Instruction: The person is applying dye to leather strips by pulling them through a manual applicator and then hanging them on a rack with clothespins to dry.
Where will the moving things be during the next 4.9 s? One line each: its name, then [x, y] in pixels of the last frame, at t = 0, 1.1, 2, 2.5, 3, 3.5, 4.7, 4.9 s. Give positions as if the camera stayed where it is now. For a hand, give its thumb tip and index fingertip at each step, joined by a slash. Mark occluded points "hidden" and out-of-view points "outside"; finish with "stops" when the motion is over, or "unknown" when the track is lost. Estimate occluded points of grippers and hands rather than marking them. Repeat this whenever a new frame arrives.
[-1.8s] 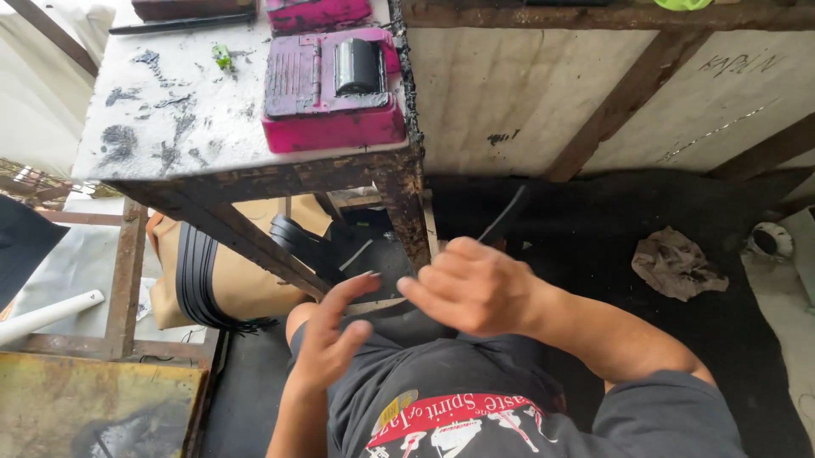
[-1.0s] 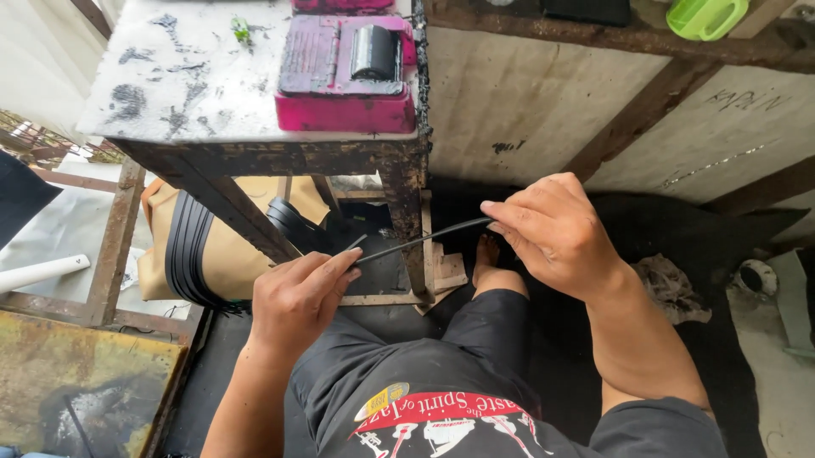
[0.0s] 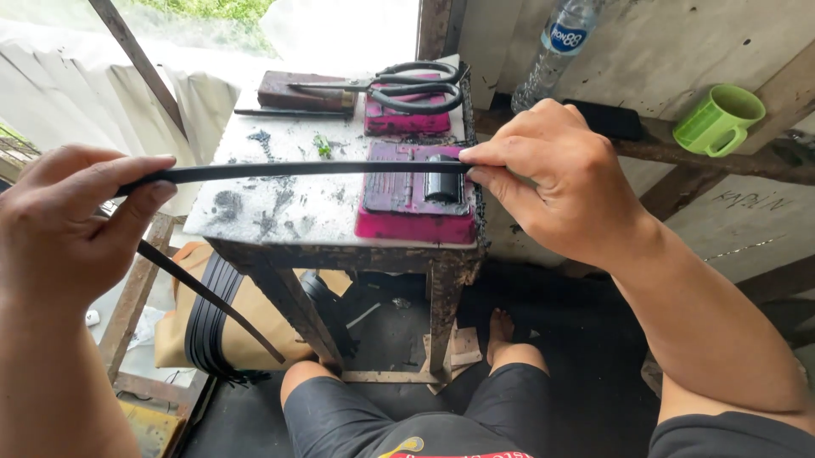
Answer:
black leather strip: [216, 172] [349, 154] [383, 161] [256, 168] [255, 167] [406, 159] [259, 166] [260, 165]
left hand: [169, 185]/[162, 159] [329, 154]/[326, 148] [363, 159]/[364, 154] [430, 163]/[432, 158] [447, 156]/[445, 154] [384, 163]/[389, 156] [441, 159]/[438, 160] [452, 157]/[447, 156]
right hand: [473, 172]/[468, 160] [434, 161]/[413, 150] [465, 166]/[449, 164] [533, 168]/[521, 165] [531, 153]/[521, 144] [473, 148]/[453, 155] [566, 159]/[550, 163] [576, 162]/[559, 162]

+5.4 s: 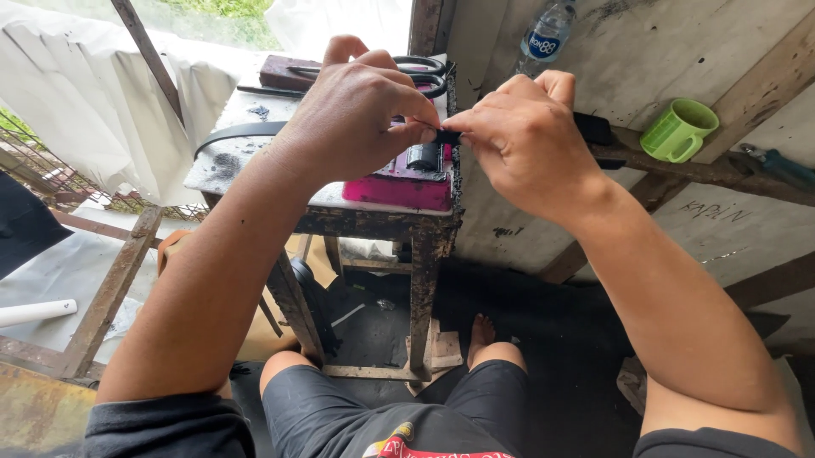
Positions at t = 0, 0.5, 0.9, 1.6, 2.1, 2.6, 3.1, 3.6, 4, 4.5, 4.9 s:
black leather strip: [255, 129] [347, 135] [336, 137] [439, 142] [470, 141] [472, 150] [366, 133] [366, 137] [431, 139] [476, 141] [478, 141]
left hand: [434, 135]/[430, 134] [311, 141]/[312, 133] [298, 132]/[300, 129] [409, 136]/[408, 135] [442, 132]/[439, 135] [456, 140]/[452, 145] [315, 135]/[317, 129] [319, 134]/[318, 132] [388, 133]/[388, 133] [439, 129]/[435, 131] [446, 128]/[443, 131]
right hand: [472, 128]/[445, 130] [452, 127]/[430, 132] [449, 134]/[424, 138] [550, 141]/[531, 144] [575, 148]/[558, 137] [508, 148]/[489, 136] [474, 137]/[453, 134] [473, 138]/[451, 138] [537, 144]/[520, 142] [584, 151]/[566, 141] [581, 146]/[551, 146]

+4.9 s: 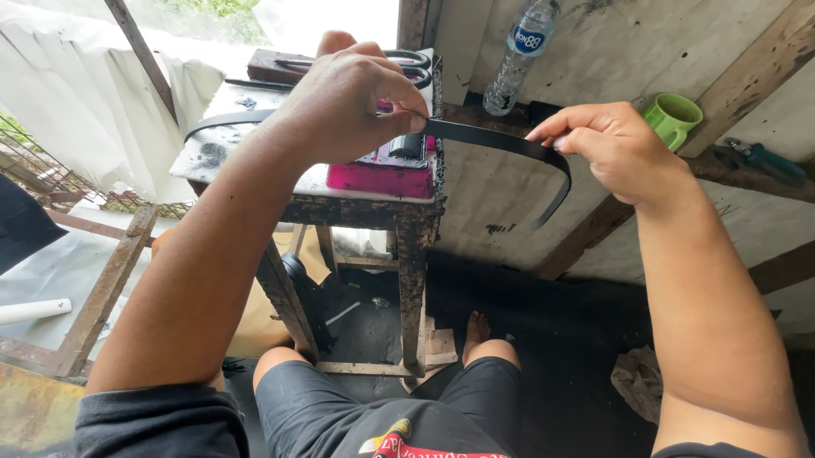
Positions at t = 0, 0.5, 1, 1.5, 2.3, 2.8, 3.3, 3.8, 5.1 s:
black leather strip: [458, 132] [432, 134] [349, 125] [387, 130] [461, 131] [465, 134] [451, 137] [372, 127] [477, 133]
left hand: [426, 120]/[424, 123] [403, 126]/[397, 129] [281, 122]/[282, 118] [330, 122]/[327, 127] [415, 120]/[411, 120] [426, 119]/[423, 122] [422, 132]/[418, 129] [308, 127]/[305, 124] [416, 118]/[415, 119]
right hand: [559, 138]/[531, 138] [482, 136]/[463, 127] [442, 130]/[419, 130] [482, 134]/[461, 134] [556, 141]/[539, 132] [551, 136]/[524, 137] [479, 136]/[458, 128] [451, 127]/[431, 120] [554, 138]/[537, 129]

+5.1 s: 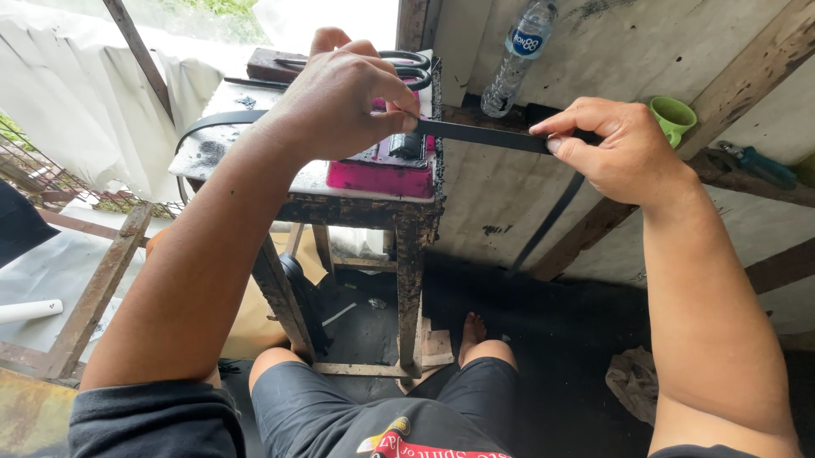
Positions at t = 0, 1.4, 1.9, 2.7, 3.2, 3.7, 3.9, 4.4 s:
black leather strip: [478, 135] [384, 123] [380, 131] [489, 137] [501, 140] [465, 132] [447, 129] [403, 125]
left hand: [417, 119]/[416, 120] [308, 122]/[304, 122] [308, 123]/[305, 125] [421, 126]/[419, 126] [425, 117]/[423, 119] [427, 121]/[423, 126] [391, 123]/[386, 124] [314, 119]/[313, 124]
right hand: [553, 139]/[536, 131] [463, 125]/[441, 119] [455, 128]/[431, 124] [563, 144]/[541, 133] [555, 145]/[534, 142] [478, 124]/[457, 120] [474, 125]/[453, 120] [447, 125]/[422, 121]

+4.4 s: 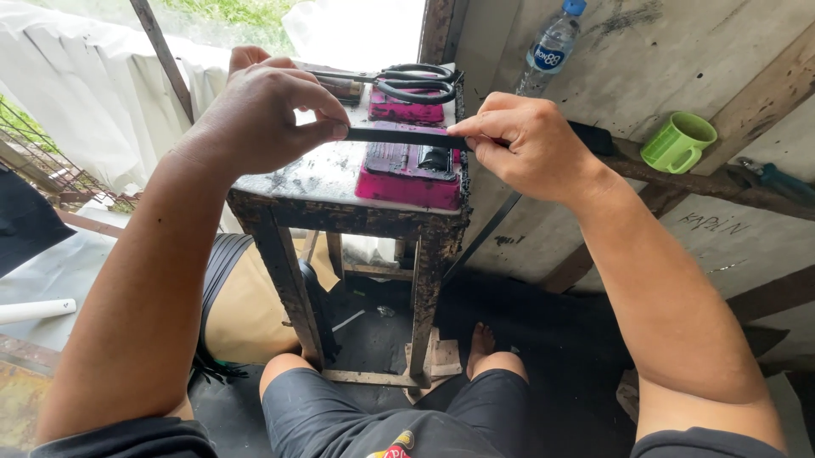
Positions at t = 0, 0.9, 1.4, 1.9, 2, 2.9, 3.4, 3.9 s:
black leather strip: [433, 139] [527, 151] [549, 152] [529, 156] [524, 154] [461, 144] [531, 151] [569, 167]
left hand: [346, 131]/[344, 136] [448, 137]/[442, 138] [463, 133]/[454, 139] [467, 133]/[459, 142] [464, 134]/[456, 141] [363, 136]/[359, 136] [430, 137]/[428, 136] [462, 136]/[456, 135]
right hand: [476, 139]/[451, 135] [570, 152]/[551, 145] [577, 143]/[547, 146] [521, 139]/[499, 132] [521, 141]/[498, 133] [491, 139]/[469, 139] [557, 148]/[537, 143] [580, 160]/[559, 152]

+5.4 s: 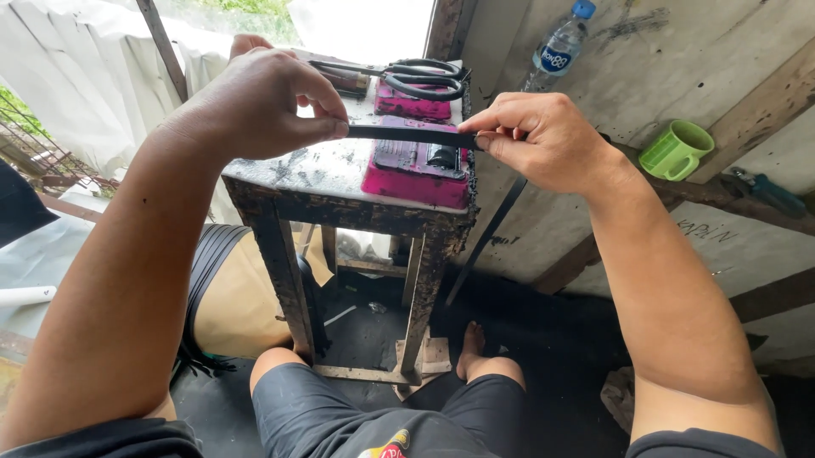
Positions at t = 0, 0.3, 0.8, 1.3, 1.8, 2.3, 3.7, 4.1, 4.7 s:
black leather strip: [458, 140] [471, 142] [568, 196] [599, 195] [574, 189] [552, 189] [576, 197] [613, 204] [640, 208]
left hand: [348, 130]/[342, 132] [358, 132]/[356, 131] [427, 133]/[426, 131] [458, 134]/[454, 133] [475, 132]/[469, 136] [450, 140]/[444, 136] [438, 134]/[434, 133] [466, 139]/[463, 138] [499, 143]/[498, 148]
right hand: [482, 138]/[460, 133] [490, 141]/[467, 135] [553, 150]/[535, 143] [580, 155]/[559, 146] [557, 133]/[524, 139] [526, 139]/[502, 133] [569, 149]/[553, 141] [598, 154]/[584, 147] [641, 170]/[615, 161]

